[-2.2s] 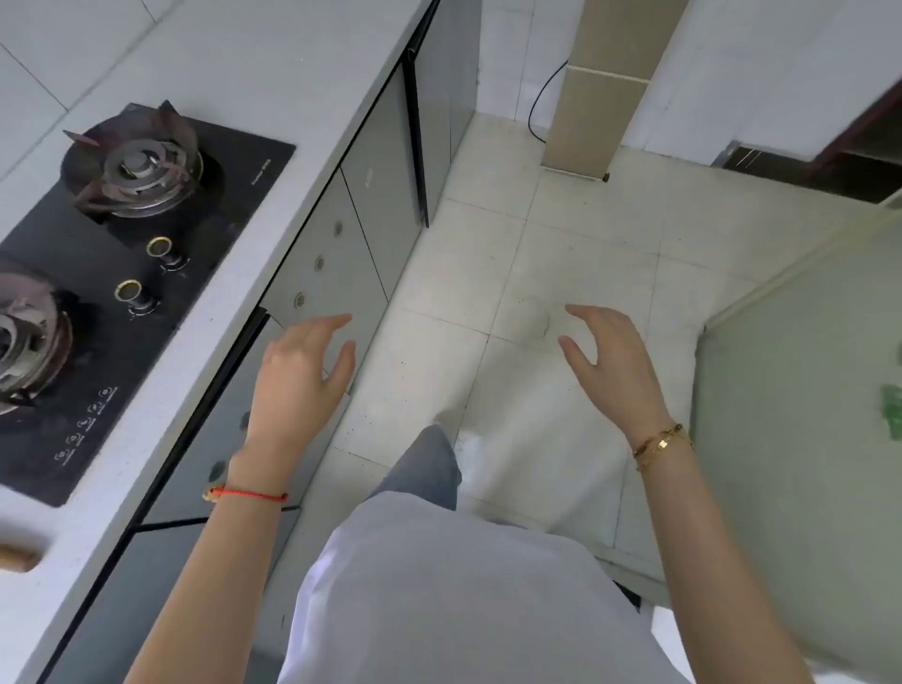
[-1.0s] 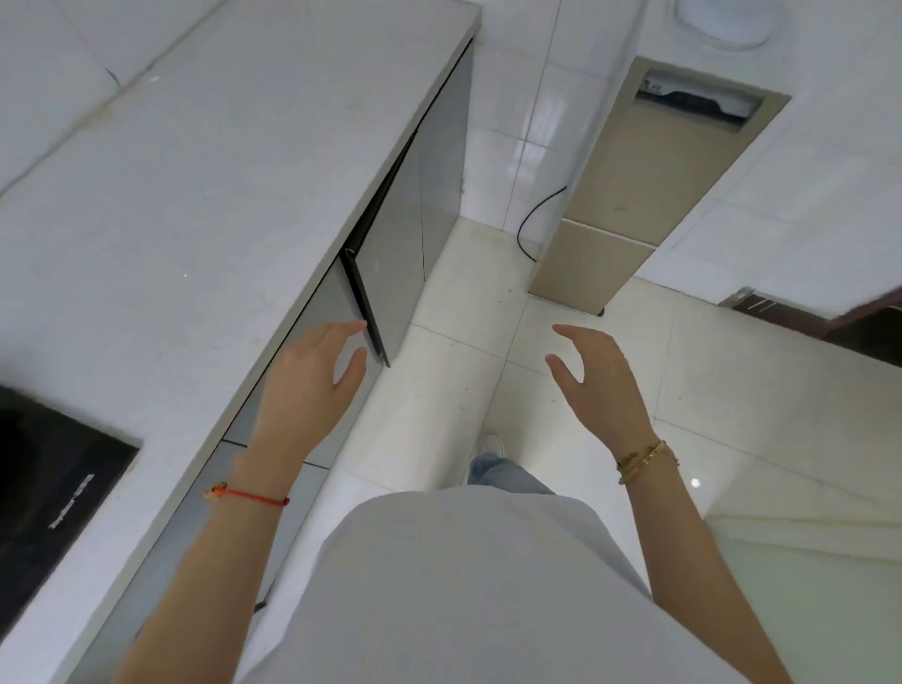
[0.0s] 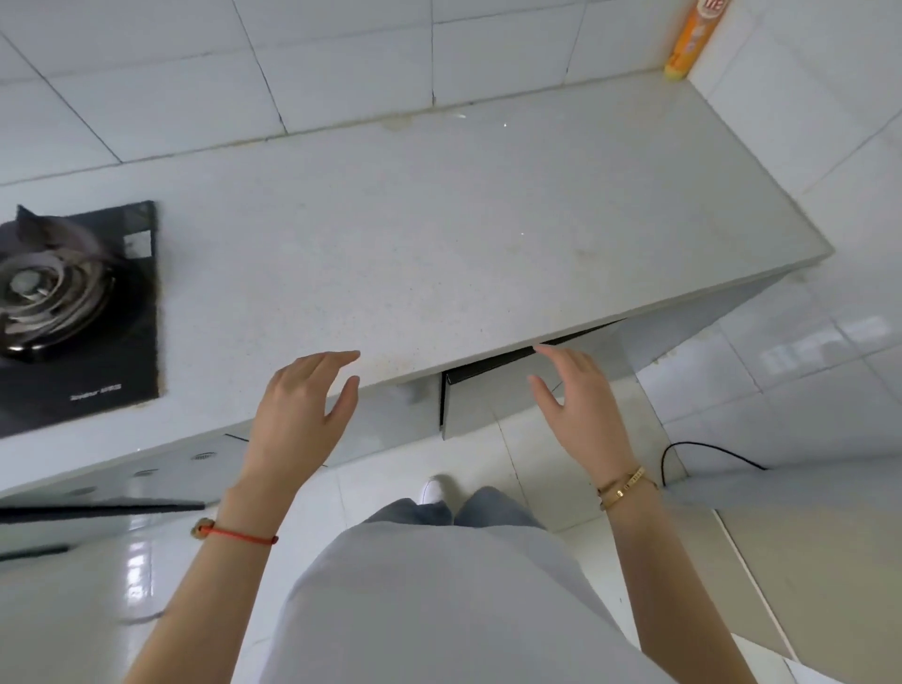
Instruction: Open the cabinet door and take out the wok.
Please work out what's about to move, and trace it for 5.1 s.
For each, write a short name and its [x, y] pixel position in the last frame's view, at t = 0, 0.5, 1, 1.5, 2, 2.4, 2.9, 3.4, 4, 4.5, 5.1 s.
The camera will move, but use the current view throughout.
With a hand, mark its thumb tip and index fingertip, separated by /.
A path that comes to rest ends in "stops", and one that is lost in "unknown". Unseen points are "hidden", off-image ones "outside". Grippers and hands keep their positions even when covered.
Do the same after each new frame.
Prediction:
grey cabinet door with black trim: [378, 420] [378, 420] [378, 420] [378, 420] [378, 420] [364, 422] [379, 440] [391, 468] [400, 546] [370, 593] [326, 599]
left hand: [347, 385]/[351, 362] [384, 442]/[374, 419] [412, 485]/[400, 464] [402, 463]/[393, 449] [416, 423]/[409, 409] [415, 396]/[403, 379] [412, 407]/[411, 398] [414, 454]/[411, 443] [415, 551]/[382, 549] [336, 654]/[310, 659] outside
right hand: [535, 377]/[537, 348] [555, 367]/[544, 343] [549, 408]/[538, 388] [484, 426]/[476, 408] [462, 419]/[459, 400] [457, 418]/[453, 398] [454, 426]/[451, 402] [452, 461]/[448, 442] [430, 559]/[416, 537] [363, 626]/[341, 624] [280, 674]/[243, 679]

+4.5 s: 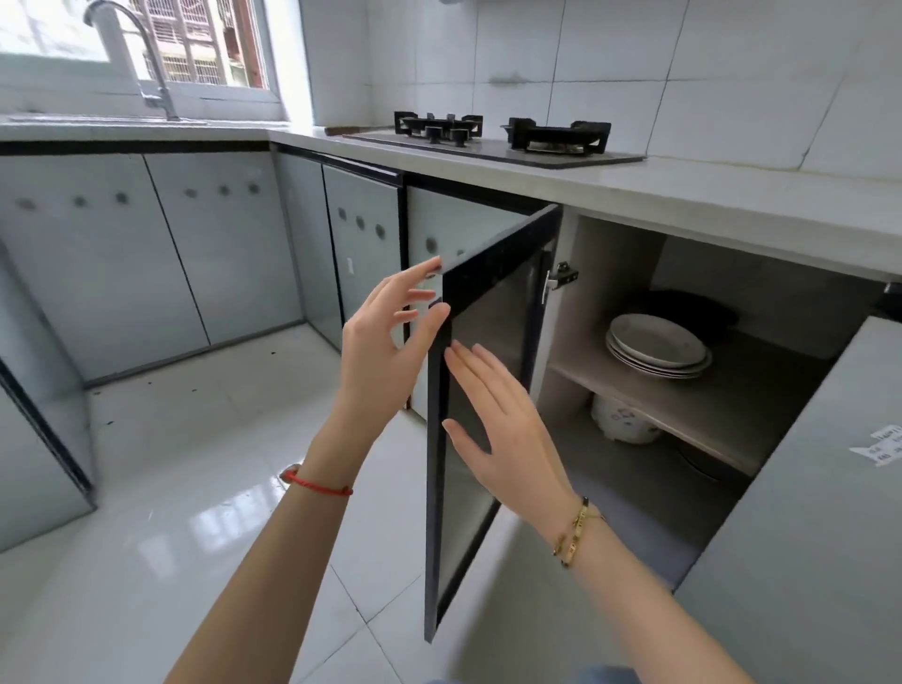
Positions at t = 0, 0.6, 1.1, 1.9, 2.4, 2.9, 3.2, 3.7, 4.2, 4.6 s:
grey cabinet door with black trim: [486, 416] [463, 384] [454, 397] [497, 440] stops
grey cabinet door with black trim: [810, 522] [810, 522] [810, 522] [810, 522] outside outside outside outside hidden hidden
left hand: [442, 306]/[433, 264] [334, 269]/[338, 236] [361, 275]/[356, 231] [835, 381]/[820, 330] [853, 406]/[843, 365] outside outside unknown
right hand: [446, 416]/[454, 350] [351, 369]/[357, 301] [437, 367]/[442, 311] outside [878, 373]/outside outside outside unknown

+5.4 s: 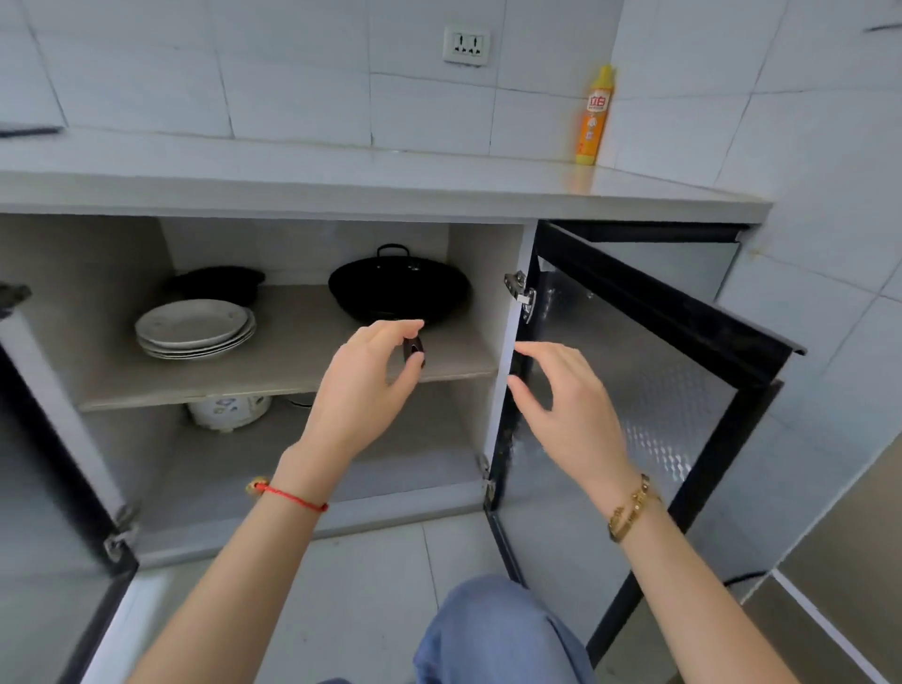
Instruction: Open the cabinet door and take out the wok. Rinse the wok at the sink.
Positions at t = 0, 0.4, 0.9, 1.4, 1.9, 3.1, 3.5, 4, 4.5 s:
black wok with long handle: [399, 290] [399, 290] [401, 285] [397, 295] [389, 325] [377, 280] [290, 140] outside hidden
left hand: [415, 356]/[417, 326] [371, 329]/[366, 316] [404, 315]/[399, 325] [413, 340]/[400, 341] [420, 391]/[422, 401] [460, 414]/[444, 408] [539, 285]/[469, 296] outside unknown
right hand: [513, 378]/[517, 346] [425, 339]/[435, 325] [394, 329]/[410, 338] [402, 349]/[409, 356] [413, 415]/[412, 422] [432, 468]/[431, 472] [506, 483]/[543, 547] unknown

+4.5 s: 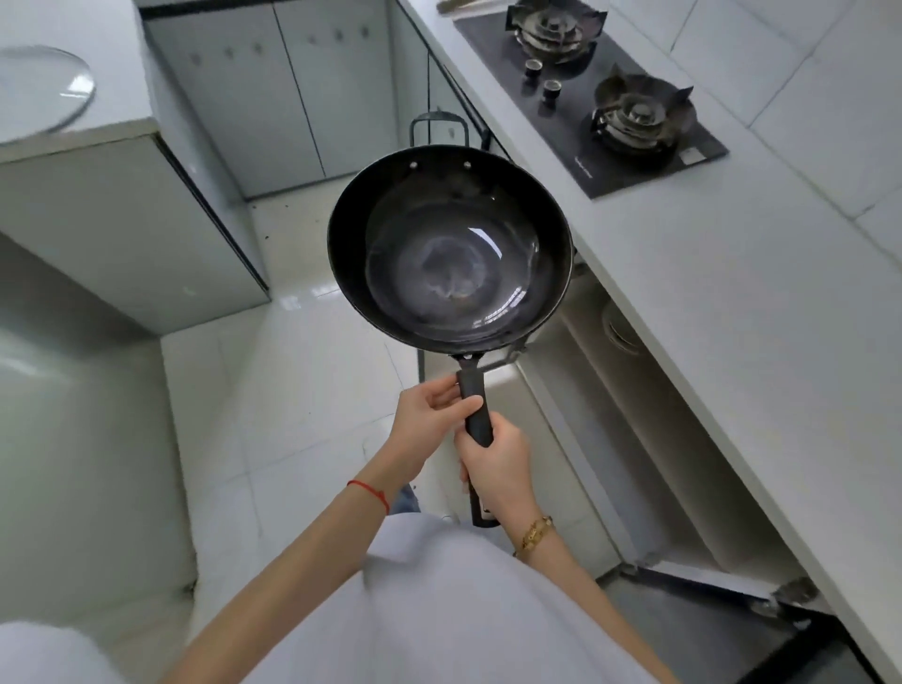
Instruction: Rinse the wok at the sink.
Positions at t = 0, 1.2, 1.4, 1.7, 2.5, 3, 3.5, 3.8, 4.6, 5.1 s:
black wok with long handle: [450, 250] outside outside outside outside outside outside outside outside outside
left hand: [480, 402]/[474, 374] [296, 101]/[292, 91] [303, 46]/[299, 39] outside outside outside outside stops
right hand: [460, 429]/[466, 444] [288, 116]/[288, 117] [296, 58]/[299, 62] [288, 1]/[293, 7] outside outside outside outside outside outside

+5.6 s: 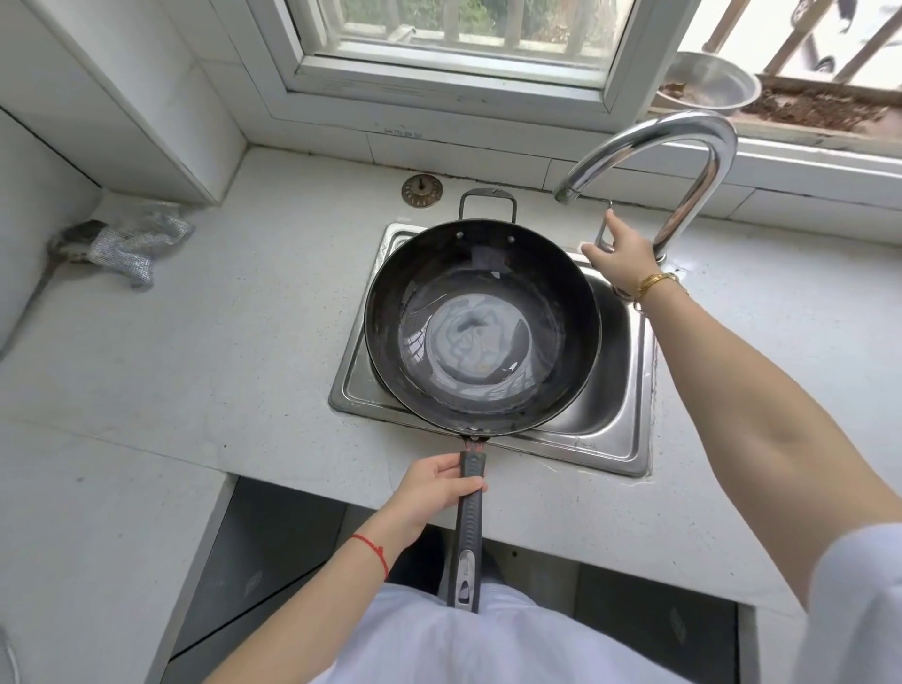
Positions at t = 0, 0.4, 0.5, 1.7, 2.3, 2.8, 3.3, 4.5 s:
black wok with long handle: [482, 327] [482, 327] [482, 328] [473, 337] [473, 340] [487, 318] [455, 341] [422, 316]
chrome faucet lever: [603, 228] [596, 234] [596, 249] stops
left hand: [484, 488]/[478, 462] [482, 488]/[478, 463] [482, 488]/[480, 463] [483, 481]/[484, 470] [489, 483]/[494, 482] [501, 483]/[511, 472] [489, 488]/[496, 490] [465, 473]/[456, 479]
right hand: [584, 245]/[610, 210] [583, 248]/[604, 221] [581, 263]/[595, 241] [459, 515]/[453, 514] [461, 506]/[452, 527] [474, 509]/[469, 529] [468, 526]/[462, 553] [431, 514]/[437, 540]

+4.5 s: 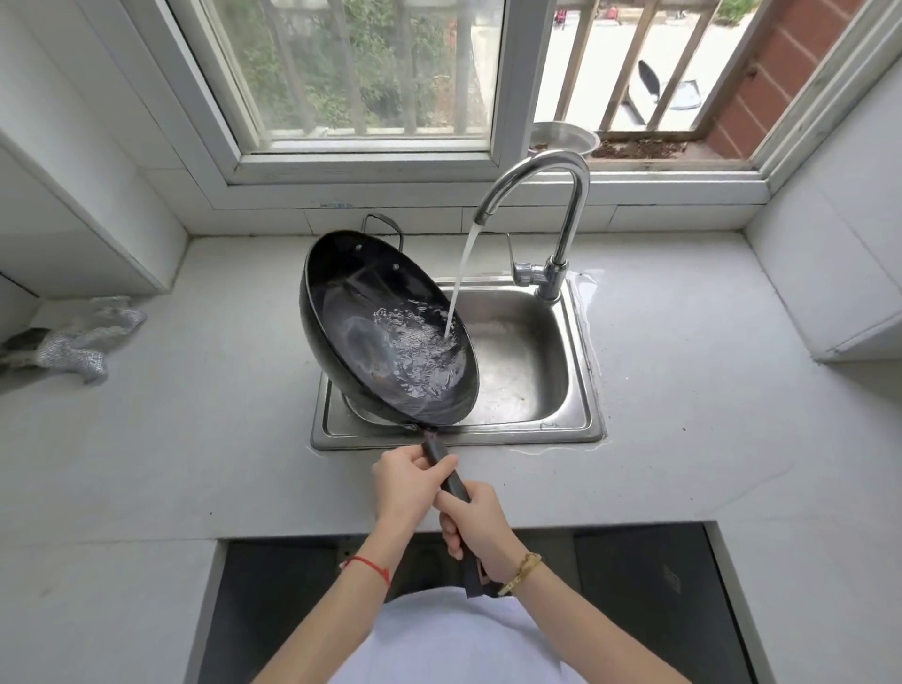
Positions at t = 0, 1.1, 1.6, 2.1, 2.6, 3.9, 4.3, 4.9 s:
black wok with long handle: [389, 330] [398, 327] [413, 315] [435, 322] [455, 329] [441, 295] stops
left hand: [454, 458]/[448, 465] [455, 451]/[462, 454] [459, 444]/[459, 445] [464, 439]/[471, 449] [480, 440]/[484, 447] [467, 405]/[474, 404] stops
right hand: [433, 500]/[444, 517] [455, 493]/[461, 495] [450, 490]/[456, 503] [444, 481]/[449, 503] [463, 485]/[464, 499] [462, 447]/[464, 458] stops

